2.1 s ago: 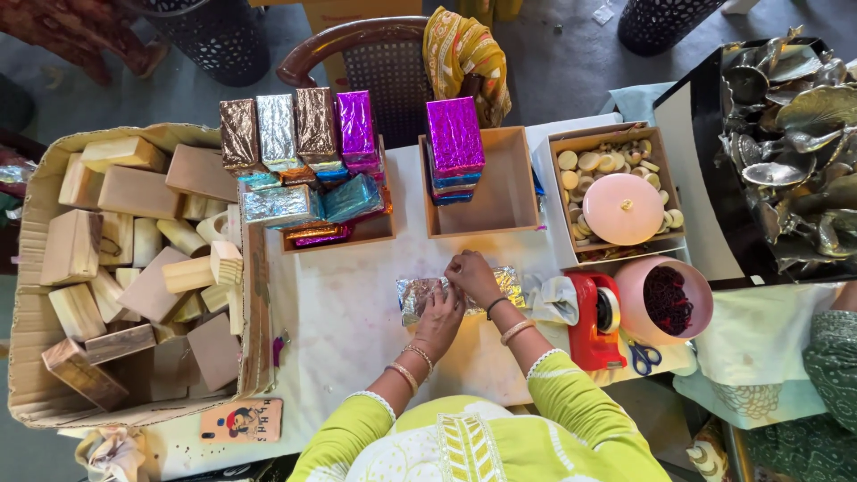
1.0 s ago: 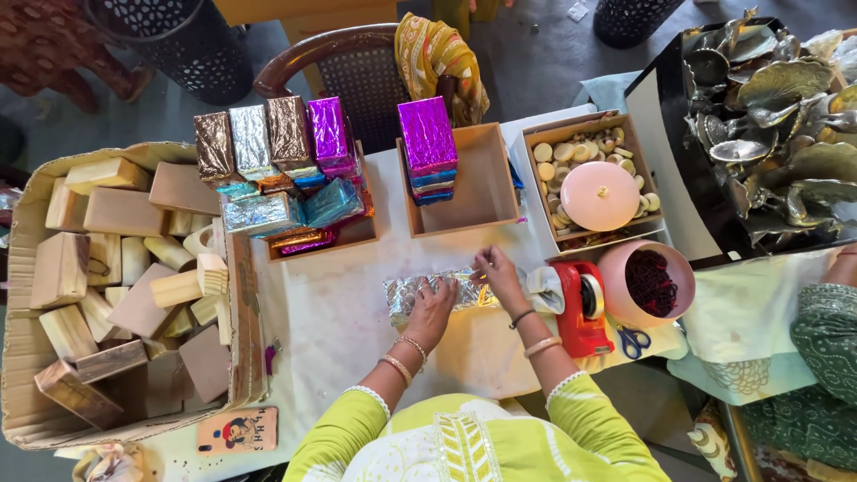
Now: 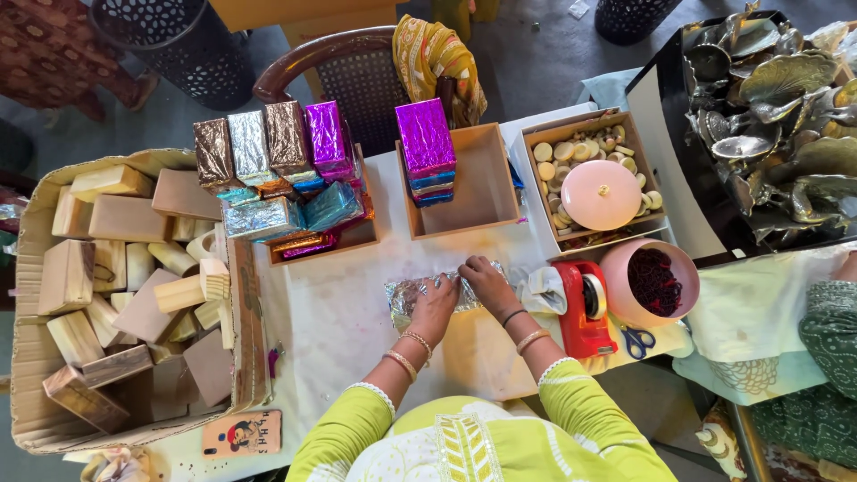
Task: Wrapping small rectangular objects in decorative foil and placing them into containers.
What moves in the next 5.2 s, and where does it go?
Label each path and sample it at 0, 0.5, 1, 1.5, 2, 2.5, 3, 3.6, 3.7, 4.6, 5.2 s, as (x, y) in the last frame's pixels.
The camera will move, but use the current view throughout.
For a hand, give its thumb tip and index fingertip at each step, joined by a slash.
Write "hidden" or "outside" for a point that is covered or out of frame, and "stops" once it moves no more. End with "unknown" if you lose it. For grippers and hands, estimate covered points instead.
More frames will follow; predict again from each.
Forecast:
block wrapped in silver foil: (441, 293) (443, 294) (443, 294) (449, 290) (454, 292) (454, 269) (455, 280) stops
left hand: (441, 303)/(455, 275) (447, 307)/(450, 277) (448, 308)/(449, 277) (448, 311)/(448, 275) (448, 323)/(446, 269) (455, 314)/(427, 275) (449, 274)/(436, 253) (453, 264)/(443, 255) (453, 264)/(444, 256) (451, 264)/(444, 257) (447, 273)/(430, 266)
right hand: (466, 278)/(463, 274) (471, 287)/(463, 273) (459, 273)/(459, 268) (509, 270)/(515, 262) (475, 320)/(479, 312) (457, 286)/(462, 271) (459, 280)/(459, 253) (474, 259)/(474, 249) (478, 253)/(480, 250) (463, 265)/(471, 250) (459, 268)/(455, 258)

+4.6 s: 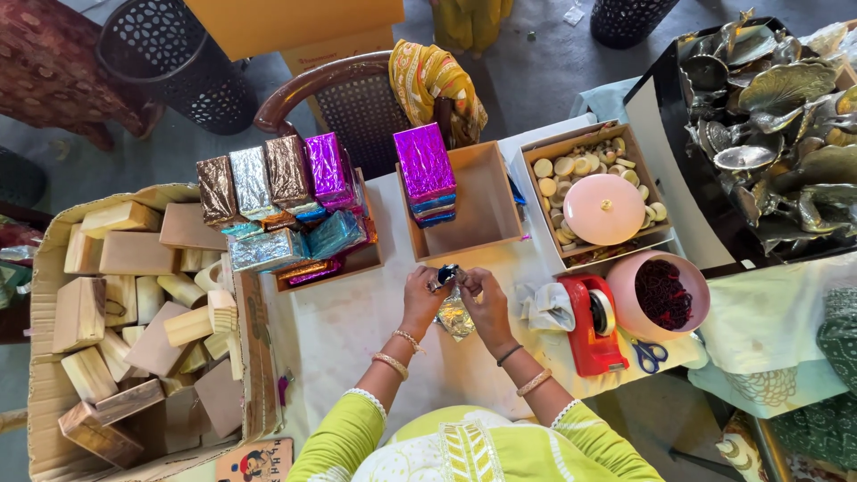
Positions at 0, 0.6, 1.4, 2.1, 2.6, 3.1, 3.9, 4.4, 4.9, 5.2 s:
left hand: (451, 285)/(444, 278) (446, 296)/(429, 290) (446, 300)/(448, 288) (444, 312)/(452, 292) (445, 311)/(453, 296) (443, 312)/(452, 294) (438, 287)/(433, 272) (442, 284)/(440, 281) stops
right hand: (462, 288)/(469, 272) (458, 292)/(453, 282) (462, 291)/(460, 275) (458, 277)/(449, 268) (448, 276)/(449, 263) (468, 268)/(472, 260) (453, 283)/(455, 267) (454, 284)/(453, 275) stops

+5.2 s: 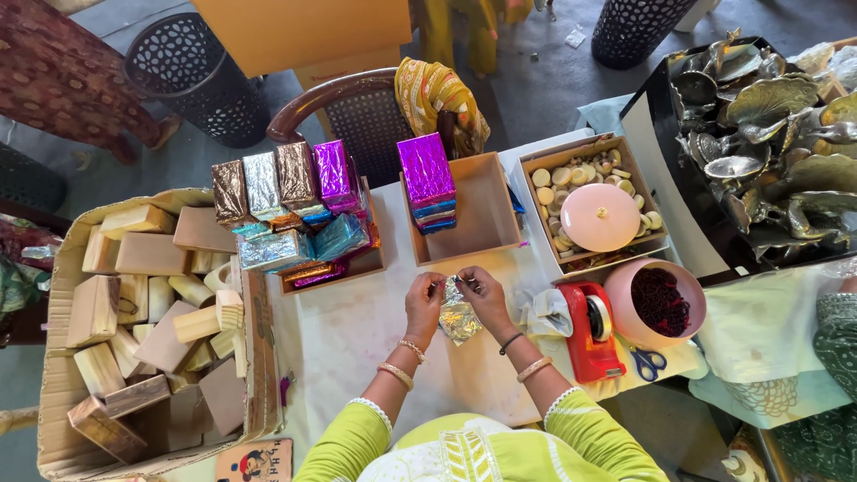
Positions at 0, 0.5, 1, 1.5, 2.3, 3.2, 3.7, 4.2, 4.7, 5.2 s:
left hand: (442, 284)/(442, 280) (441, 286)/(443, 284) (443, 291)/(443, 289) (445, 300)/(445, 297) (440, 317)/(454, 293) (448, 319)/(455, 289) (453, 322)/(460, 292) (447, 323)/(457, 292) stops
right hand: (458, 283)/(459, 279) (460, 284)/(459, 284) (461, 292)/(459, 287) (462, 305)/(463, 298) (466, 307)/(465, 295) (494, 311)/(492, 292) (635, 367)/(634, 360) (615, 350)/(621, 349) (619, 359)/(624, 358) (617, 370)/(621, 371)

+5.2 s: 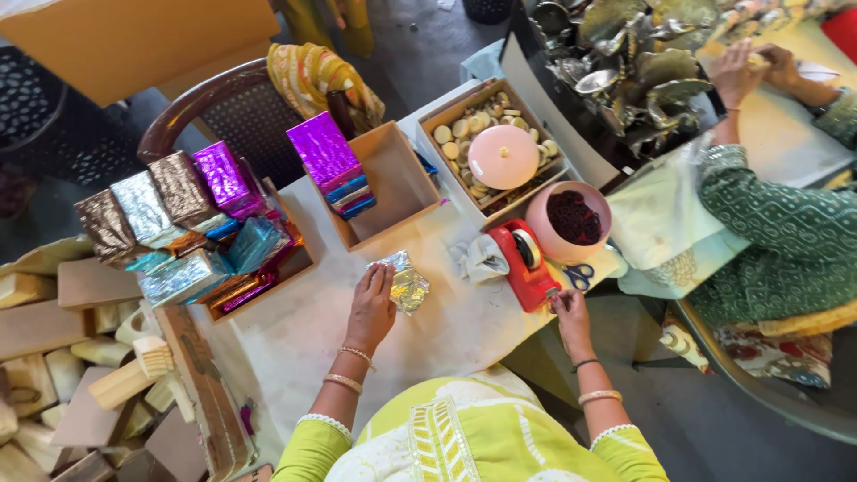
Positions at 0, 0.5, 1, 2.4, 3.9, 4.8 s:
block wrapped in silver foil: (403, 281) (400, 283) (398, 280) (399, 285) (407, 261) (398, 271)
left hand: (388, 300)/(389, 266) (389, 303)/(387, 269) (391, 302)/(389, 270) (390, 303)/(387, 270) (381, 266)/(366, 255) (394, 280)/(379, 258)
right hand: (554, 295)/(558, 295) (557, 296)/(559, 296) (511, 320)/(513, 320) (393, 267)/(402, 253) (417, 306)/(409, 298) (413, 279)/(402, 252)

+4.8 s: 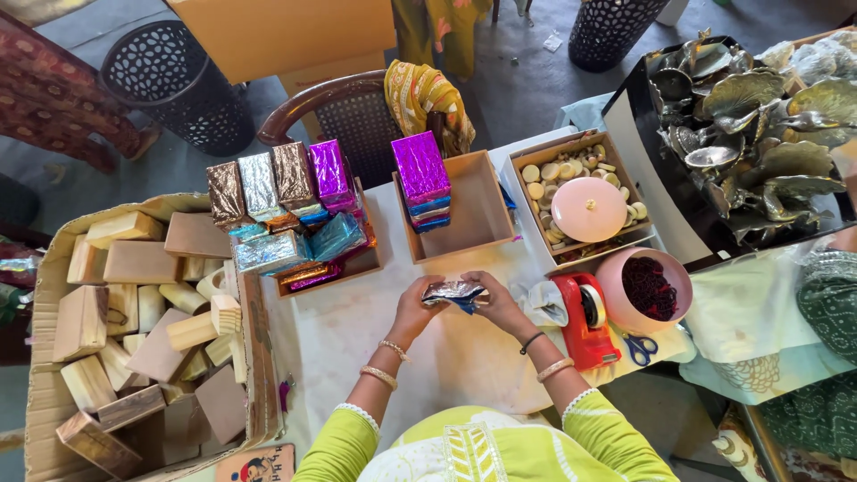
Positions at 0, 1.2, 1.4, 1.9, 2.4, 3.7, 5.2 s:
left hand: (450, 303)/(441, 278) (450, 288)/(441, 287) (451, 287)/(440, 288) (445, 284)/(439, 284) (437, 304)/(424, 301) (439, 295)/(433, 292) (451, 317)/(452, 298)
right hand: (467, 306)/(464, 278) (467, 286)/(476, 270) (461, 293)/(472, 273) (456, 299)/(462, 284) (461, 303)/(451, 297) (459, 299)/(453, 291) (462, 296)/(455, 280)

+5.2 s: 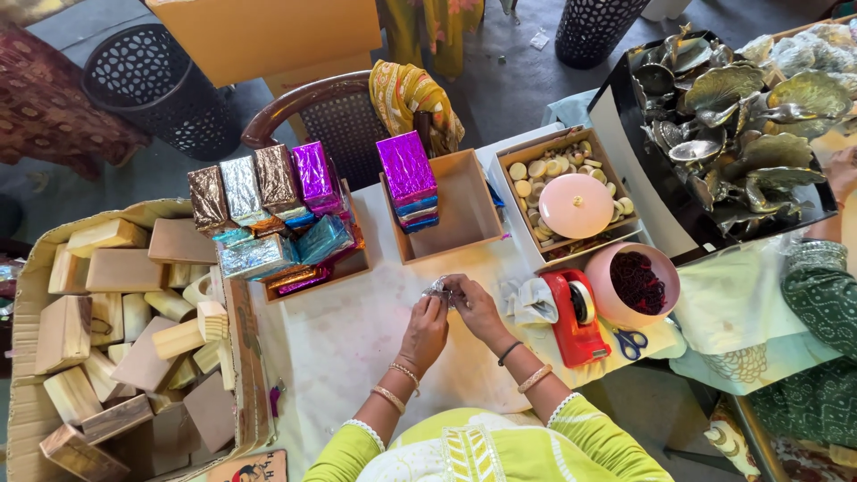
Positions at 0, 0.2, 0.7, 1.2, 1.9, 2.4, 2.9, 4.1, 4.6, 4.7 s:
left hand: (444, 319)/(444, 300) (445, 323)/(446, 299) (443, 325)/(448, 300) (445, 327)/(448, 298) (443, 315)/(442, 296) (435, 287)/(436, 280) (437, 293)/(435, 281) (437, 294)/(437, 290) stops
right hand: (455, 298)/(447, 282) (456, 290)/(453, 276) (449, 275)/(443, 271) (442, 281)/(445, 279) (447, 292)/(457, 271) stops

